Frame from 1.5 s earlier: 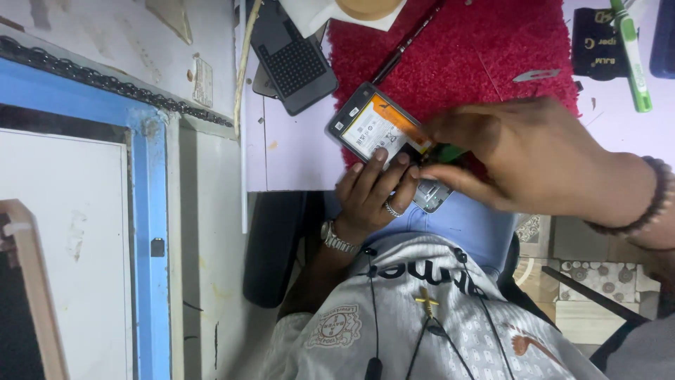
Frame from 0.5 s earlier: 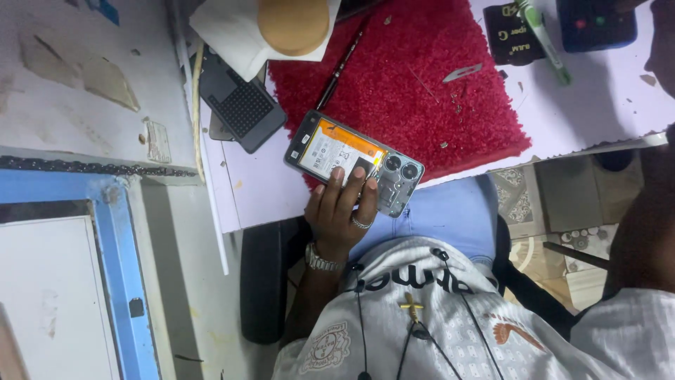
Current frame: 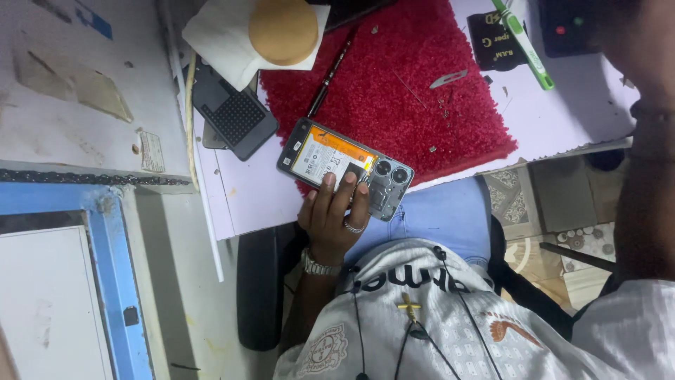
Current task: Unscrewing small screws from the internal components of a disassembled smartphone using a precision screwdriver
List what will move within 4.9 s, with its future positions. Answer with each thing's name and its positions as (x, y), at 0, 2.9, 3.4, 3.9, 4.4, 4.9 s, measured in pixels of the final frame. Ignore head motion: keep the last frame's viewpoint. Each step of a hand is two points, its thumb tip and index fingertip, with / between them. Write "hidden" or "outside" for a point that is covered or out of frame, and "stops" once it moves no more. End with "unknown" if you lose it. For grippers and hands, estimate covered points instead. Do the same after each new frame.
opened smartphone with exposed battery: (346, 169) (359, 154) (368, 146) stops
green precision screwdriver: hidden hidden (597, 95) outside (485, 52) (486, 37)
small metal scalpel blade: (448, 79) (448, 79) (448, 79) (448, 79) (448, 79) (449, 48)
left hand: (363, 187)/(365, 186) (397, 187)/(389, 182) (418, 187)/(393, 165) (418, 195)/(382, 157) stops

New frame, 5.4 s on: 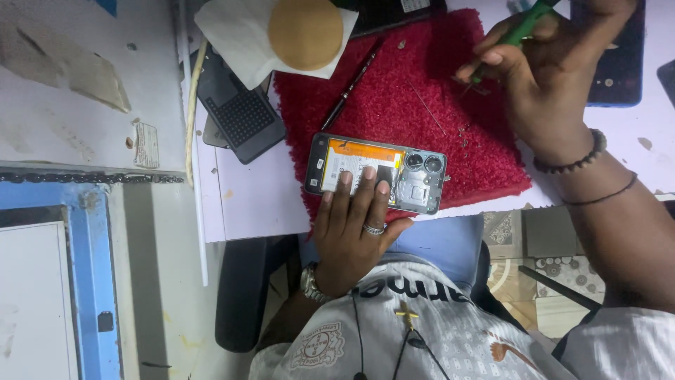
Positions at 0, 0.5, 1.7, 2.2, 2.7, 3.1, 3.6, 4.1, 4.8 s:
green precision screwdriver: (514, 38) (505, 44) (440, 145) (443, 145) (444, 148) (442, 156) (419, 188) (416, 197) (418, 199)
right hand: (496, 41)/outside (483, 50)/(546, 9) (425, 159)/(467, 118) (428, 158)/(473, 116) (427, 161)/(472, 120) (425, 169)/(471, 132) (416, 218)/(420, 189) (414, 230)/(425, 197) (416, 233)/(420, 194)

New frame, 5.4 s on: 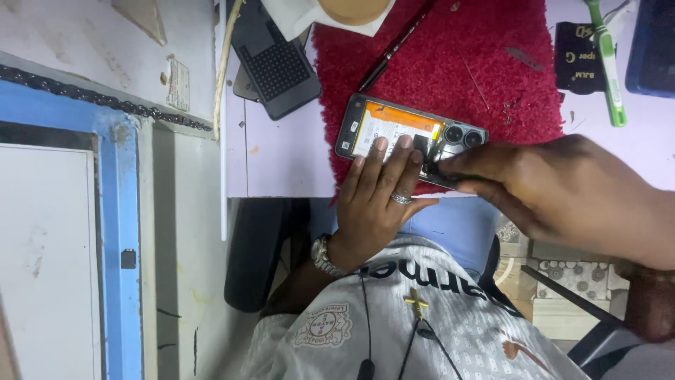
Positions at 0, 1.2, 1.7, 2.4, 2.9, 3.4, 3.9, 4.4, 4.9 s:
opened smartphone with exposed battery: (409, 142) (414, 141) (418, 160) (390, 153) (394, 157) stops
green precision screwdriver: (460, 169) outside (673, 74) outside (563, 115) (565, 111) (569, 112) (584, 137) (582, 142)
left hand: (444, 201)/(419, 154) (493, 201)/(498, 137) (473, 216)/(485, 208) (432, 199)/(409, 148) (406, 210)/(407, 166) (408, 208)/(408, 164) (409, 218)/(407, 163) (479, 171)/(463, 154) (463, 158)/(467, 160)
right hand: (460, 198)/(469, 150) (667, 77)/outside (654, 64)/outside (657, 71)/outside (561, 106)/(630, 92) (561, 97)/(633, 87) (563, 100)/(630, 89) (590, 133)/(663, 119) (590, 139)/(667, 126)

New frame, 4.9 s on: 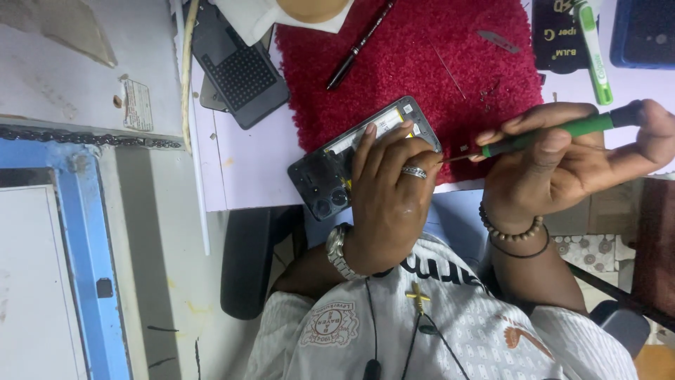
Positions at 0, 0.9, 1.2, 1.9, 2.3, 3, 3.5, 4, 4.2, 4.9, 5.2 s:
green precision screwdriver: (557, 132) (556, 138) (557, 140) (555, 145) (557, 139) (488, 142) (493, 135) (490, 138) (490, 137) (490, 155) (506, 146)
left hand: (436, 156)/(438, 159) (434, 157)/(438, 158) (437, 157)/(438, 159) (445, 158)/(439, 155) (433, 184)/(409, 156) (428, 197)/(406, 154) (418, 199)/(406, 158) stops
right hand: (564, 129)/(645, 111) (564, 137)/(643, 121) (562, 139)/(645, 126) (559, 146)/(641, 135) (560, 130)/(633, 128) (476, 155)/(531, 118) (447, 161)/(482, 114) (459, 172)/(483, 129) (451, 173)/(516, 182) (453, 166)/(490, 153) (454, 175)/(519, 177)

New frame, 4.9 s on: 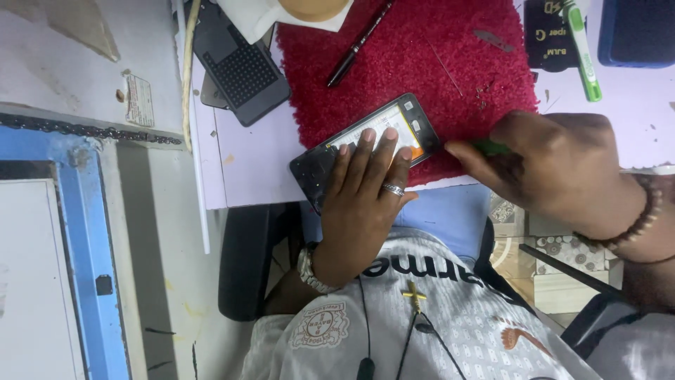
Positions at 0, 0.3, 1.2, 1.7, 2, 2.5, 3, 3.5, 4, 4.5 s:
green precision screwdriver: (489, 147) (504, 137) (575, 120) (622, 109) (626, 115) (619, 109) (535, 131) (537, 128) (540, 130) (538, 135)
right hand: (454, 157)/(489, 145) (455, 166)/(518, 167) unknown

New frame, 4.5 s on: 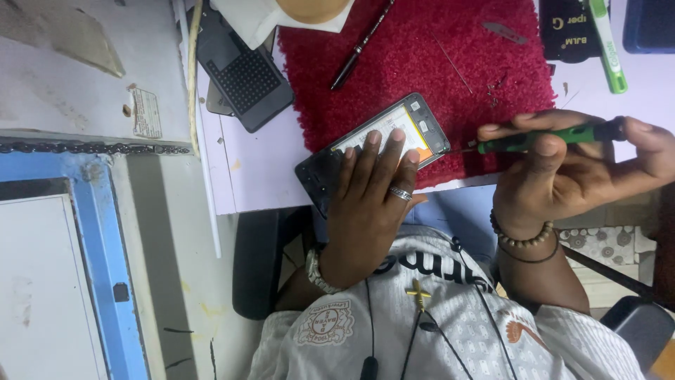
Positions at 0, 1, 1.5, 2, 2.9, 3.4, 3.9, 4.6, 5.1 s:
green precision screwdriver: (548, 138) (469, 151) (470, 147) (472, 143) (582, 54) outside (604, 10) (604, 21) (513, 45)
left hand: (429, 199)/(414, 151) (425, 201)/(415, 151) (424, 202)/(418, 148) (422, 200)/(414, 151) (425, 199)/(418, 154) (427, 201)/(418, 156) (425, 198)/(429, 151) stops
right hand: (561, 127)/(626, 128) (460, 170)/(443, 134) (475, 171)/(468, 166) (458, 171)/(458, 138) (457, 183)/(476, 158) outside (556, 14)/outside (555, 22)/outside (472, 58)/outside

